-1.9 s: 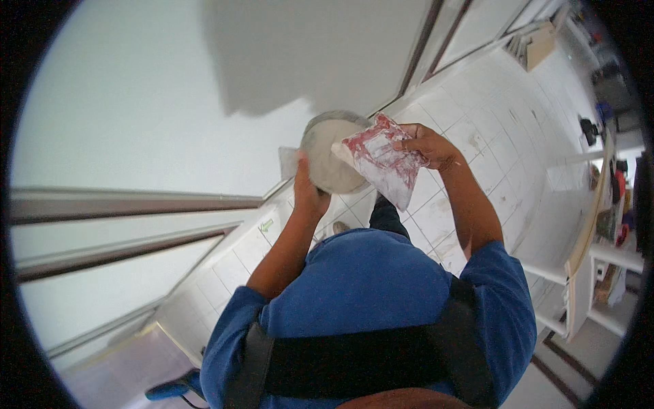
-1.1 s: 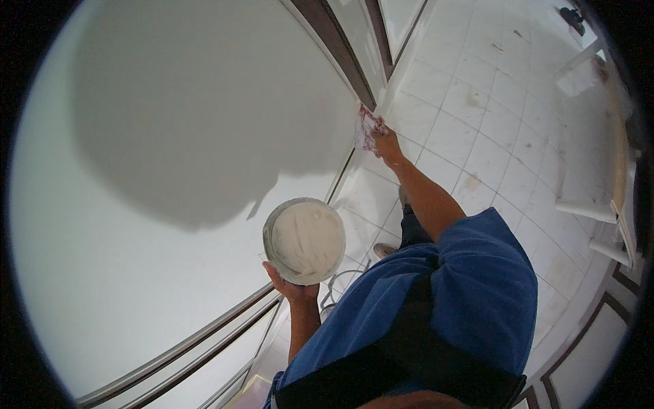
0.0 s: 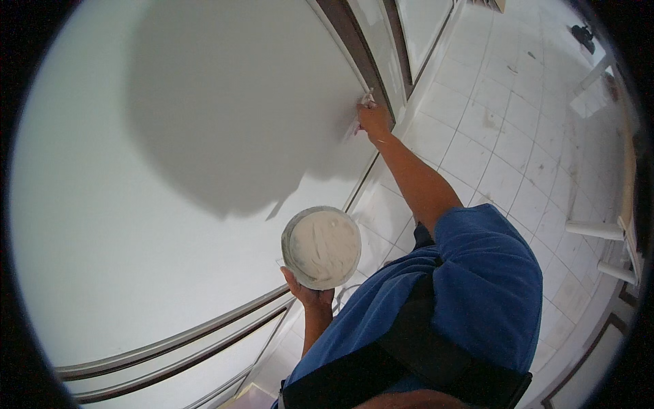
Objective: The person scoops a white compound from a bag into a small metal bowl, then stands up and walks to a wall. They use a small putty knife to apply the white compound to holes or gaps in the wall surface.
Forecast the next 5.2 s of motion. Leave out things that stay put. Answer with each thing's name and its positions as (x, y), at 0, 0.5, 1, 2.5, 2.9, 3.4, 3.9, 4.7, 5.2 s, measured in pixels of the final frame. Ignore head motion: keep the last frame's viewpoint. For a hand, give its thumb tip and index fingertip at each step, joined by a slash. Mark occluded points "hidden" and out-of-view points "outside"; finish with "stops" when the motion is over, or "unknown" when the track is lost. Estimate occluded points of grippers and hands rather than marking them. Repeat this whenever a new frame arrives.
red plastic scraper smeared with white: (359, 115) (337, 101) (381, 136) (361, 106) (378, 96) (380, 146) (379, 144) (360, 121) (376, 97)
right hand: (357, 106)/(357, 111) (334, 115)/(343, 98) (383, 136)/(382, 135) (364, 99)/(363, 97) (386, 95)/(383, 90) (384, 141)/(383, 140) (381, 144)/(379, 145) (362, 112)/(361, 115) (381, 96)/(380, 98)

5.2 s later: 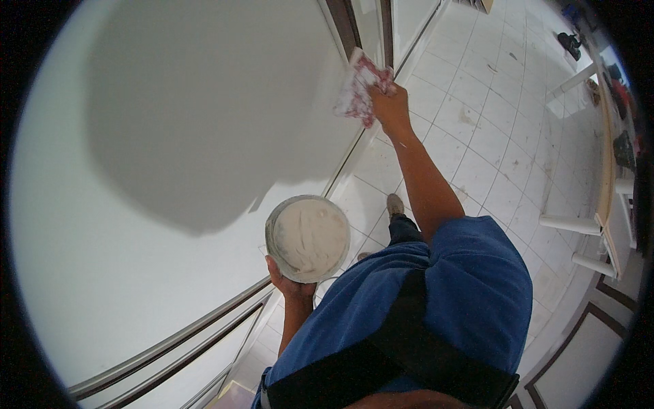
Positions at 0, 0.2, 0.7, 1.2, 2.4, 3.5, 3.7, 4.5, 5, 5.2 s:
round metal bowl of white putty: (308, 238) (309, 237) (306, 238) (307, 249) (311, 249) (304, 236) (308, 234) (324, 227) (312, 228) (313, 229)
red plastic scraper smeared with white: (363, 90) (377, 126) (369, 145) (361, 150) (351, 129) (406, 70) (406, 107) (360, 207) (329, 264) (328, 256)
small metal putty knife: (263, 249) (263, 247) (259, 240) (260, 251) (267, 257) (267, 245) (266, 243) (277, 246) (276, 251) (276, 251)
left hand: (264, 256)/(283, 229) (267, 255)/(285, 229) (270, 253)/(284, 232) (272, 263)/(284, 244) (276, 264)/(290, 241) (272, 255)/(286, 229) (267, 249)/(286, 219) (282, 241)/(303, 214) stops
right hand: (369, 90)/(367, 91) (381, 121)/(379, 122) (370, 141)/(371, 141) (364, 147)/(363, 144) (361, 117)/(359, 117) (424, 71)/(419, 63) (426, 102)/(421, 94) (373, 212)/(360, 193) (347, 258)/(325, 258) (351, 253)/(325, 253)

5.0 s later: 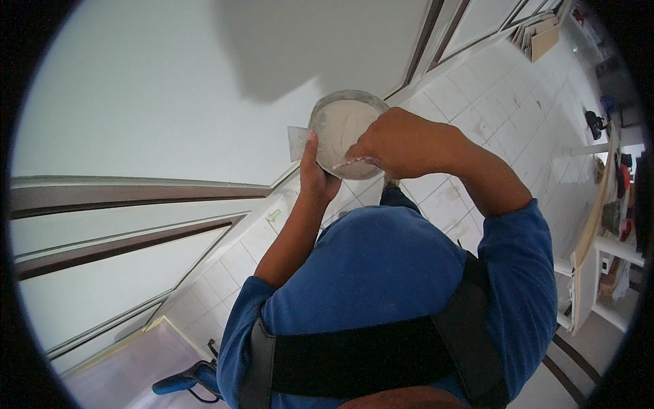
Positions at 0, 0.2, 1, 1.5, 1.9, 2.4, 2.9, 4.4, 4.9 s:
round metal bowl of white putty: (345, 131) (346, 132) (348, 135) (336, 137) (319, 162) (288, 188) (285, 184) (289, 181) (291, 179)
red plastic scraper smeared with white: (360, 162) (363, 152) (369, 150) (384, 147) (380, 132) (368, 105) (362, 30) (369, 21) (364, 63)
small metal putty knife: (297, 142) (297, 143) (299, 146) (298, 152) (271, 169) hidden hidden hidden hidden
left hand: (309, 131)/(334, 120) (310, 133)/(333, 121) (320, 136)/(335, 125) (320, 138)/(332, 130) (278, 165)/(298, 146) (259, 190)/(278, 174) (252, 191)/(271, 172) (252, 188)/(273, 169) (255, 186)/(275, 166)
right hand: (383, 160)/(357, 155) (388, 155)/(360, 149) (394, 147)/(372, 144) (377, 140)/(367, 138) (389, 121)/(377, 113) (367, 110)/(370, 101) (355, 49)/(365, 30) (348, 39)/(361, 17) (360, 78)/(368, 53)

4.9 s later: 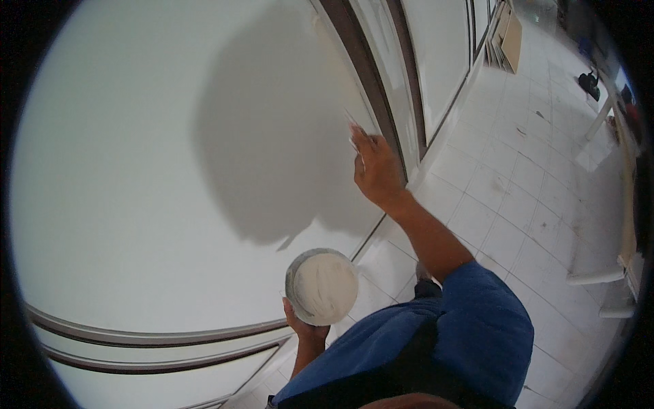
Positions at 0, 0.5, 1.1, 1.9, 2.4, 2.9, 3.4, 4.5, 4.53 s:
round metal bowl of white putty: (322, 286) hidden hidden (322, 339) (330, 337) (330, 332) (329, 328) (323, 336) (323, 336)
red plastic scraper smeared with white: (356, 138) (235, 255) outside (379, 196) (375, 179) (351, 105) outside (328, 4) (328, 6)
left hand: (282, 298)/(303, 276) (285, 298)/(307, 274) (276, 372)/(297, 350) (279, 345)/(304, 324) (287, 343)/(312, 322) (290, 340)/(311, 320) (288, 340)/(308, 317) (285, 351)/(304, 325) (285, 351)/(304, 325)
right hand: (359, 156)/(353, 125) (280, 323)/(213, 340) outside (390, 188)/(389, 180) (381, 166)/(374, 163) (359, 79)/(353, 83) outside (329, 45)/(335, 2) (327, 47)/(336, 3)

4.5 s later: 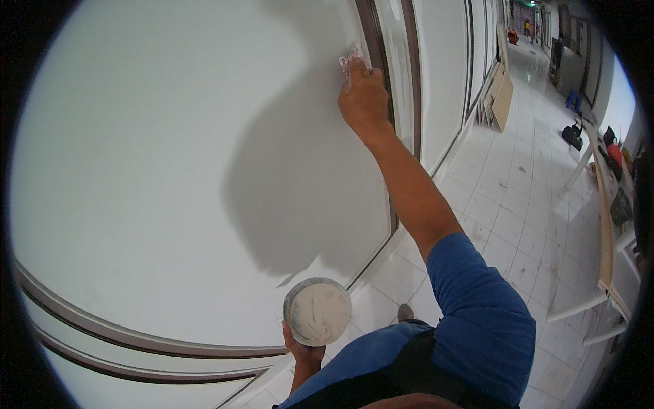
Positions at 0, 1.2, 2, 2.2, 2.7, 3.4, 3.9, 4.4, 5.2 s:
round metal bowl of white putty: (318, 312) (318, 318) (318, 319) (319, 317) (317, 315) (316, 323) stops
red plastic scraper smeared with white: (352, 59) (362, 214) (372, 180) (372, 145) (357, 29) (408, 155) (374, 170) (370, 181) (379, 238)
right hand: (347, 85)/(357, 58) (359, 229)/(362, 206) (382, 167)/(379, 166) (380, 130)/(377, 129) (365, 6)/(360, 10) (414, 156)/(414, 145) (366, 191)/(369, 165) (361, 199)/(367, 176) (380, 239)/(378, 234)

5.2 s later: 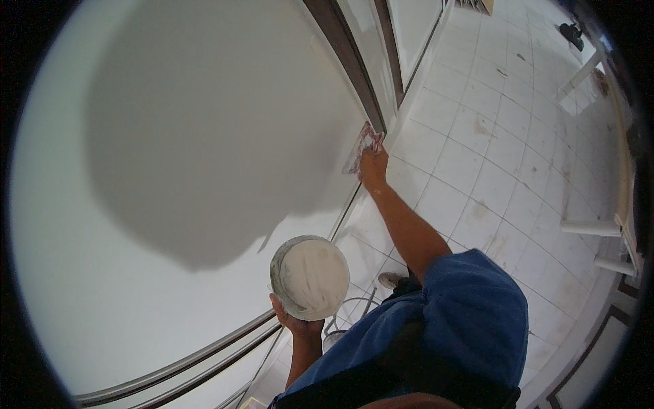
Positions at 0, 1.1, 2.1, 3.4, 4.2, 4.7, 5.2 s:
red plastic scraper smeared with white: (364, 148) hidden (329, 62) (364, 153) (342, 93) outside outside
right hand: (366, 149)/(362, 143) outside (320, 93)/(313, 59) (370, 149)/(368, 146) (345, 80)/(342, 77) outside outside

